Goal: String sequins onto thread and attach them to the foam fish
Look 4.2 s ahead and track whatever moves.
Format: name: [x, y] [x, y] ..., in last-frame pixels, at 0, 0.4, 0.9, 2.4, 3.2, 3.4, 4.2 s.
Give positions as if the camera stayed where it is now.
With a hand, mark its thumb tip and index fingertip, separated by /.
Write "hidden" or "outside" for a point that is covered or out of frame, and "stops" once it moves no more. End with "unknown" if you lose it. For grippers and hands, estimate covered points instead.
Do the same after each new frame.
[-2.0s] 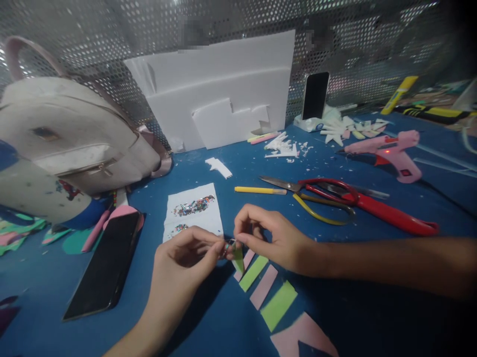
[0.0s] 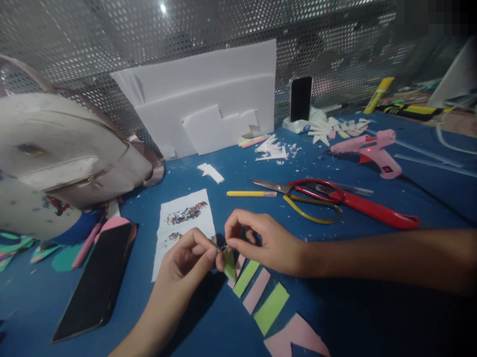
pink hot glue gun: [369, 149] [369, 149] [369, 149] [352, 162] [275, 214] stops
right hand: [230, 243]/[231, 243] [230, 244]/[230, 243] [237, 236]/[232, 233] [342, 180]/[346, 194] [277, 241]/[285, 251] [275, 242]/[280, 247] [276, 238]/[281, 247]

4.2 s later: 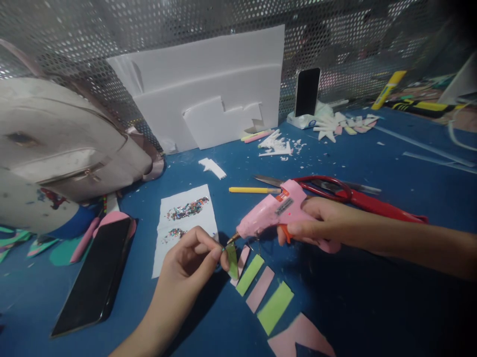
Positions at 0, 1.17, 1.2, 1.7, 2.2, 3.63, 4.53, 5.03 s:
pink hot glue gun: [280, 211] [282, 216] [282, 216] [289, 210] [327, 173] [378, 154] stops
right hand: [283, 237]/[287, 245] [285, 238]/[286, 248] [285, 238]/[286, 247] [293, 235]/[294, 240] [336, 179]/[332, 173] [427, 251]/[399, 235] [237, 256]/[230, 244] [236, 252]/[232, 246]

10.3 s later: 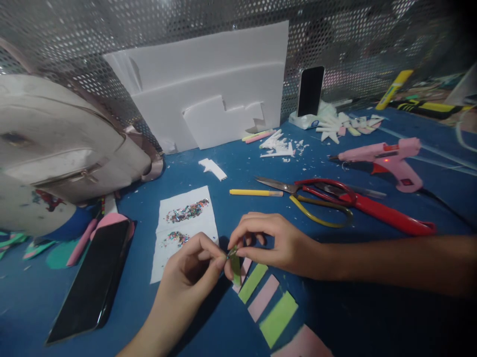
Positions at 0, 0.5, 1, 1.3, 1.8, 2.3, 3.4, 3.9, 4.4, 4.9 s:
left hand: [226, 254]/[222, 267] [227, 254]/[222, 269] [221, 250]/[217, 265] [222, 250]/[218, 263] [228, 260]/[226, 271] [229, 262]/[227, 274] [228, 264]/[226, 276] [230, 261]/[227, 272] [230, 263]/[229, 275] [231, 264]/[230, 280]
right hand: [238, 255]/[231, 252] [242, 250]/[234, 239] [243, 252]/[229, 241] [240, 257]/[226, 246] [238, 264]/[235, 258] [239, 263]/[237, 263] [236, 265]/[240, 265] [237, 265]/[241, 263] [239, 264]/[242, 264] [240, 265]/[249, 270]

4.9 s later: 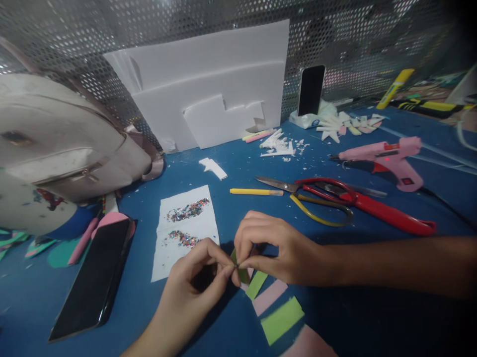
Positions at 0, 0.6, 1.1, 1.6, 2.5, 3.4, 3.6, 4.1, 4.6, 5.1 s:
pink and green foam fish with sequin thread: [269, 297] [269, 296] [269, 297] [269, 296] [271, 297] [271, 296] [271, 297] [269, 297] [271, 295] [253, 295]
left hand: [231, 263]/[231, 278] [231, 263]/[231, 276] [230, 264]/[230, 277] [228, 257]/[227, 270] [233, 264]/[232, 275] [229, 259]/[227, 270] [229, 260]/[228, 271] [223, 252]/[221, 263] [232, 259]/[231, 249] [210, 241]/[214, 247]
right hand: [240, 264]/[249, 268] [243, 261]/[249, 271] [244, 262]/[248, 270] [241, 261]/[240, 261] [240, 260]/[244, 270] [241, 258]/[244, 264] [242, 260]/[245, 267] [240, 255]/[237, 255] [241, 252]/[235, 249] [243, 238]/[227, 225]

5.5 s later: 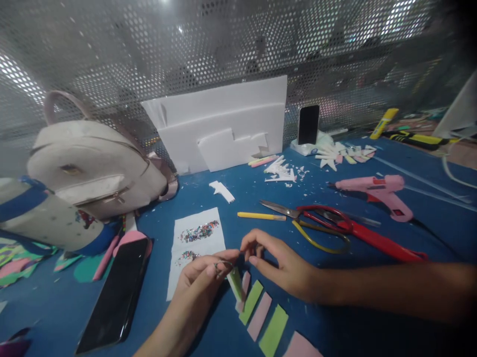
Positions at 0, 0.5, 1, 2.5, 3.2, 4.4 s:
pink and green foam fish with sequin thread: [259, 316] [263, 321] [260, 324] [256, 331] [259, 326] [259, 331]
scissors with red and yellow handles: [305, 219] [305, 219] [302, 221] [302, 344] [327, 344] [300, 295]
left hand: [217, 262]/[223, 266] [223, 269]/[226, 269] [227, 273]/[230, 272] [230, 279]/[232, 275] [230, 277]/[233, 276] [232, 289]/[236, 288]
right hand: [252, 258]/[242, 253] [290, 249]/[298, 246] [325, 229]/[326, 225] [282, 318]/outside outside [288, 323]/[305, 290]

